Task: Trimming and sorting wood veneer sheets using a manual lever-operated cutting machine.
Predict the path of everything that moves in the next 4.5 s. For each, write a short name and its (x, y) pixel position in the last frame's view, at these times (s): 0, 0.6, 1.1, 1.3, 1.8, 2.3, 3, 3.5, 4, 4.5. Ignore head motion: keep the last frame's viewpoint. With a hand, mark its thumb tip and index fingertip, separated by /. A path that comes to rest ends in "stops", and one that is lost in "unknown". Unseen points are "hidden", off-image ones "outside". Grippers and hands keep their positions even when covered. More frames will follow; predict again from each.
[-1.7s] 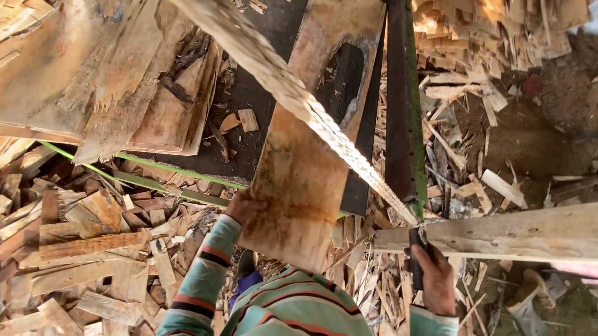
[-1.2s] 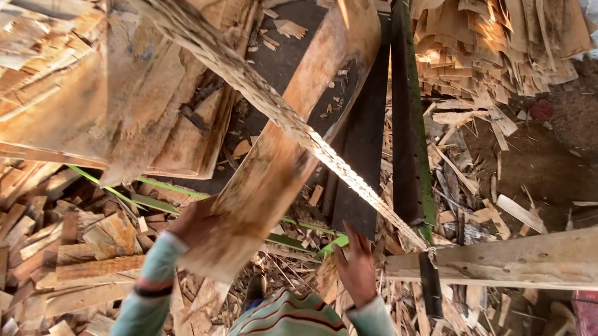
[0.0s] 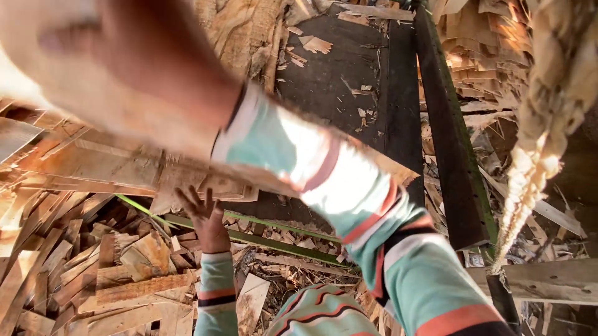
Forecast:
wide veneer sheet with oval hole: (159, 121) (239, 110) (304, 137) (343, 149) (351, 172) (374, 150) (389, 151) (389, 146) (386, 142) (384, 142)
green cutter blade lever with black handle: (456, 168) (456, 168) (456, 168) (456, 168) (456, 168) (456, 168) (465, 151) (460, 147) (468, 146) (468, 141)
left hand: (216, 205)/(172, 192) (264, 232)/(269, 228) (263, 228)/(265, 224) (289, 189)/(291, 185) (285, 229)/(273, 220) (298, 221)/(297, 219) (336, 232)/(334, 225) (347, 205)/(345, 205) (343, 205)/(342, 204) (338, 215)/(336, 216)
right hand: (65, 85)/(78, 35) outside (344, 38)/(348, 36) (377, 84)/(404, 67) (384, 278)/(391, 274) (394, 254)/(393, 253) (501, 263)/(486, 260) (481, 262)/(485, 256) (488, 262)/(488, 253) (484, 265)/(481, 256)

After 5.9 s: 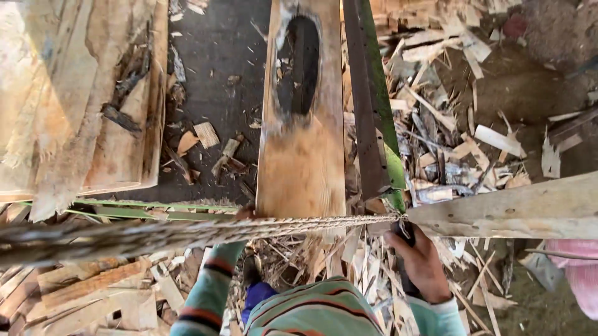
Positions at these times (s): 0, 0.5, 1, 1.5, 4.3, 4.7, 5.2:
wide veneer sheet with oval hole: (301, 117) (298, 131) (225, 122) outside hidden hidden hidden
narrow tapered veneer strip: hidden hidden hidden hidden (384, 133) (436, 108) (318, 113)
left hand: (268, 207)/(268, 201) (271, 212)/(276, 211) (238, 267)/(233, 260) outside unknown
right hand: (394, 236)/(394, 229) (335, 261)/(341, 247) (327, 256)/(325, 248) (15, 214)/(6, 175) (392, 217)/(394, 212) (431, 216)/(437, 207) (397, 207)/(393, 195)

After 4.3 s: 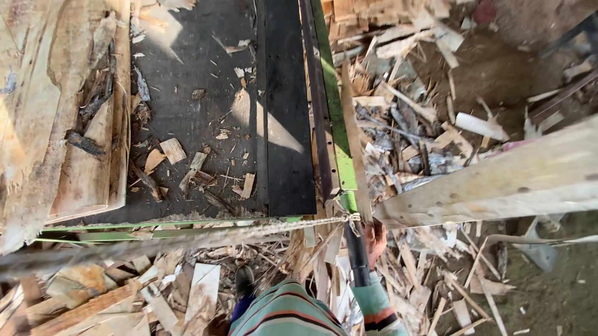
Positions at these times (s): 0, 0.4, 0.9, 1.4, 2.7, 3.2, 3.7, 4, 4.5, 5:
green cutter blade lever with black handle: (332, 112) (332, 112) (332, 112) (332, 112) (317, 142) (311, 134) (316, 131) (309, 131) (295, 132) (282, 129)
narrow tapered veneer strip: (353, 140) (381, 107) (268, 122) (164, 121) (173, 188) (206, 165) (248, 178) (214, 189) (189, 198) (200, 218)
right hand: (369, 224)/(371, 219) (392, 215)/(398, 206) (348, 207)/(344, 196) (361, 223)/(364, 203) (347, 260)/(355, 251) (348, 259)/(354, 261) (351, 262)/(361, 265) (353, 260)/(363, 262) (357, 264)/(369, 266) (345, 250)/(355, 252)

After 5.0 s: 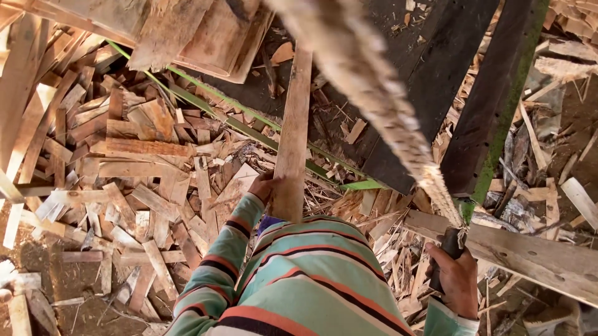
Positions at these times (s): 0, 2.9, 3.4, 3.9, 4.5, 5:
green cutter blade lever with black handle: (495, 107) (259, 2) stops
long ragged-edged veneer sheet: (173, 23) outside outside (264, 41) (313, 75) (433, 109)
left hand: (282, 177)/(282, 171) (174, 81)/(185, 86) (192, 110)/(201, 113) (219, 137)/(228, 138) (249, 135)/(259, 136) (293, 179)/(305, 174)

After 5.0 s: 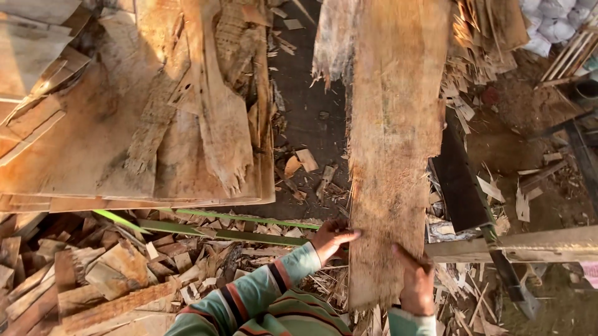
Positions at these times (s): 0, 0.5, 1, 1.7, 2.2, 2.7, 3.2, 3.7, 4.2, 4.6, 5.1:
green cutter blade lever with black handle: (460, 173) (460, 173) (489, 148) (536, 146) (534, 142) (456, 152) (493, 147) (509, 142) (511, 142) (524, 145) (540, 145)
long ragged-edged veneer sheet: (394, 140) (377, 169) (365, 162) (393, 142) (385, 143) (385, 149) (363, 149) (386, 144) (360, 144) (383, 132) (392, 145)
left hand: (357, 235)/(354, 227) (357, 249)/(356, 239) (360, 257)/(355, 242) (388, 213)/(376, 202) (379, 204)/(369, 203) (382, 206)/(372, 206) (339, 234)/(331, 227) (382, 251)/(361, 221) (341, 223)/(340, 213) (347, 198)/(353, 204) (374, 227)/(364, 208)
right hand: (421, 261)/(403, 247) (386, 250)/(385, 240) (498, 257)/(471, 248) (492, 247)/(488, 242) (490, 244)/(488, 243) (429, 256)/(431, 254) (456, 249)/(459, 248) (466, 254)/(470, 252) (470, 252)/(471, 250) (472, 254)/(476, 251) (489, 244)/(489, 245)

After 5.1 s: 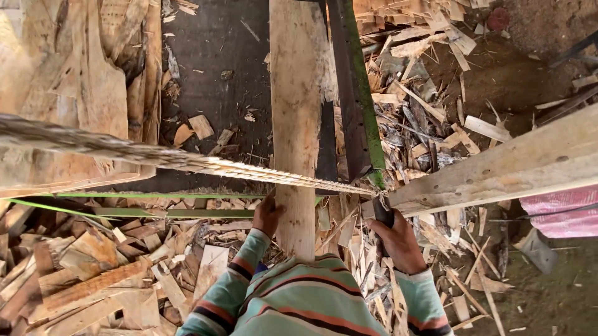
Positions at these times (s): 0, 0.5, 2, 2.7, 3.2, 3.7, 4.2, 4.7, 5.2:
green cutter blade lever with black handle: (355, 98) (351, 102) (356, 102) (348, 97) (331, 101) (344, 110) (354, 111) (354, 111) (351, 115)
long ragged-edged veneer sheet: (297, 117) (308, 120) (307, 114) (304, 113) (305, 119) (306, 126) (220, 94) (183, 109) (180, 139)
left hand: (282, 207)/(275, 189) (294, 195)/(289, 185) (288, 173)/(291, 165) (292, 172)/(292, 166) (285, 166)/(290, 164) (293, 171)/(292, 164) (286, 163)/(274, 155) (218, 127)/(218, 133) (238, 147)/(234, 144)
right hand: (369, 220)/(377, 221) (368, 217)/(374, 216) (370, 214)/(376, 219) (365, 213)/(370, 217) (349, 218)/(355, 218) (357, 210)/(362, 211) (361, 203)/(367, 204) (365, 206)/(371, 204) (365, 213)/(372, 213)

